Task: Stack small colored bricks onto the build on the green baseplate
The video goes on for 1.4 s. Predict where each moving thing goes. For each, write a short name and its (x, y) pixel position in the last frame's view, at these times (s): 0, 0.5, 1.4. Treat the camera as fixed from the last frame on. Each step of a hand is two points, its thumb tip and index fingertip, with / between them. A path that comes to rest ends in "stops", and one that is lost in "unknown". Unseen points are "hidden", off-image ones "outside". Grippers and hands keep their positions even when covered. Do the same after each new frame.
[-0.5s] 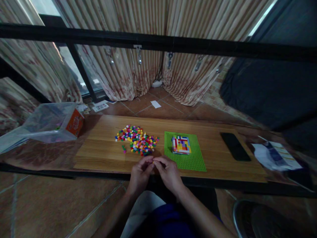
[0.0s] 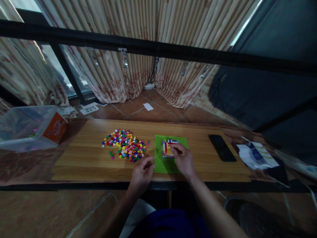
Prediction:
small toy brick: (171, 146) (168, 139) (167, 139)
right hand: (171, 148)/(168, 148) (170, 139)/(167, 140) (169, 140)/(166, 140)

